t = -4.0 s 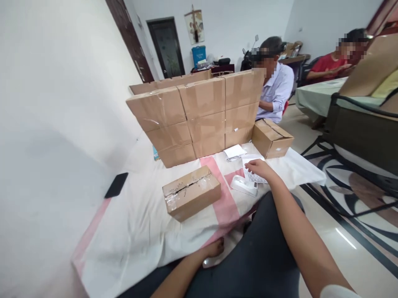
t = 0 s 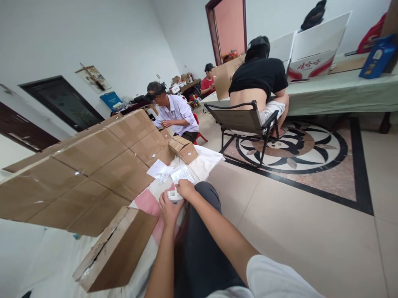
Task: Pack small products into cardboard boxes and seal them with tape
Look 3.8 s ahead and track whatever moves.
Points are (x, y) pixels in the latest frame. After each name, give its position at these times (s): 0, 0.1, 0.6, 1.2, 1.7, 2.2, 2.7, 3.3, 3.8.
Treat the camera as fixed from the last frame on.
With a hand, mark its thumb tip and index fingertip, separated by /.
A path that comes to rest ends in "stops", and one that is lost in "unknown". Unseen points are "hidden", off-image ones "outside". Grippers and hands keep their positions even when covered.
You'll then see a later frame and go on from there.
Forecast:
long taped cardboard box: (117, 248) (117, 248) (117, 248) (117, 248) (117, 248) (117, 248) (117, 248) (119, 243) (123, 241)
left hand: (181, 198)/(167, 191) (180, 198)/(166, 190) (181, 198)/(166, 190) (181, 198)/(166, 190) (180, 200)/(166, 191) (162, 209)/(161, 200) (141, 225)/(147, 224) (75, 279)/(75, 282) (89, 272)/(81, 264)
right hand: (176, 186)/(178, 188) (178, 184)/(181, 188) (180, 191)/(183, 187) (184, 192)/(185, 189) (181, 190)/(186, 187) (161, 204)/(166, 205) (151, 217)/(154, 217) (164, 208)/(164, 202) (164, 209)/(165, 203)

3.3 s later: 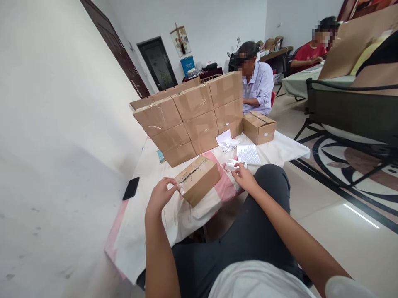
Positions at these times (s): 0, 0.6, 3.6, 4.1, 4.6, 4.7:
left hand: (178, 185)/(176, 187) (181, 186)/(174, 179) unknown
right hand: (233, 173)/(234, 168) (233, 174)/(233, 169) (234, 174)/(234, 170) (255, 144)/(254, 145) (248, 151)/(250, 145) (249, 151)/(252, 145)

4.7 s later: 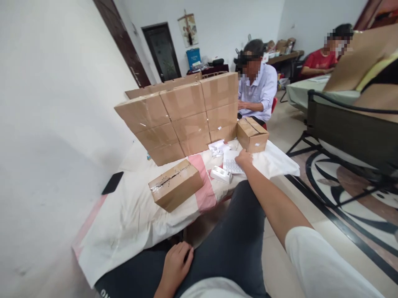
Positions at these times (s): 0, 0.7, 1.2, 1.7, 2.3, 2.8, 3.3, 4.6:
white sticker label sheet: (233, 161) (224, 155) (226, 192) (220, 202) (223, 205) (224, 199) (224, 196) (234, 162)
left hand: (192, 249)/(192, 254) (203, 217)/(204, 221) (218, 184)/(216, 174) (215, 184)/(214, 178) (216, 184)/(216, 181) (218, 190)/(220, 182) (218, 184)/(219, 179) (192, 192)/(194, 186)
right hand: (237, 159)/(242, 153) (233, 162)/(237, 162) (225, 176)/(224, 174) (217, 182)/(221, 186) (218, 182)/(222, 187) (220, 179)/(222, 184) (222, 178)/(225, 183) (200, 193)/(200, 192)

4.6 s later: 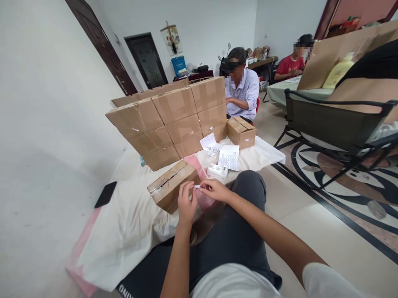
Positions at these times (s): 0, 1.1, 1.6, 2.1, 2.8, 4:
left hand: (193, 189)/(194, 183) (163, 181)/(165, 177) stops
right hand: (200, 190)/(200, 189) (193, 188)/(195, 190) stops

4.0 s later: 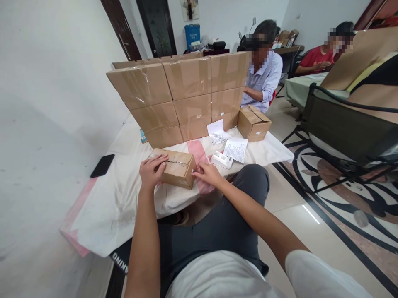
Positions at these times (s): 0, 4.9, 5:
open cardboard box with flaps: hidden (131, 115) (135, 123)
left hand: (164, 162)/(168, 159) (117, 141)/(122, 141) (121, 142)/(125, 142)
right hand: (193, 174)/(199, 171) (120, 126)/(121, 124) (125, 131)/(127, 128)

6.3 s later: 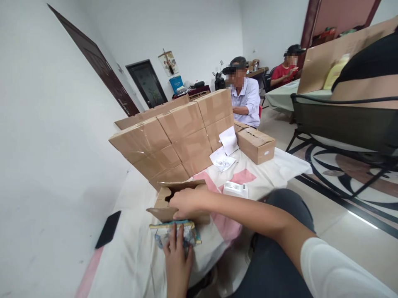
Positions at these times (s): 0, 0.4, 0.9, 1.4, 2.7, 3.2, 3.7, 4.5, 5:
white sticker label sheet: (229, 140) (229, 136) (230, 136) (232, 130) (230, 170) (228, 170) (230, 174) stops
right hand: (174, 221)/(177, 215) (220, 148)/(219, 138) (225, 142)/(228, 133) (239, 137)/(242, 124) (236, 162)/(236, 160) (238, 160)/(237, 152) (236, 160)/(236, 152) (219, 170)/(217, 166) (218, 165)/(218, 163)

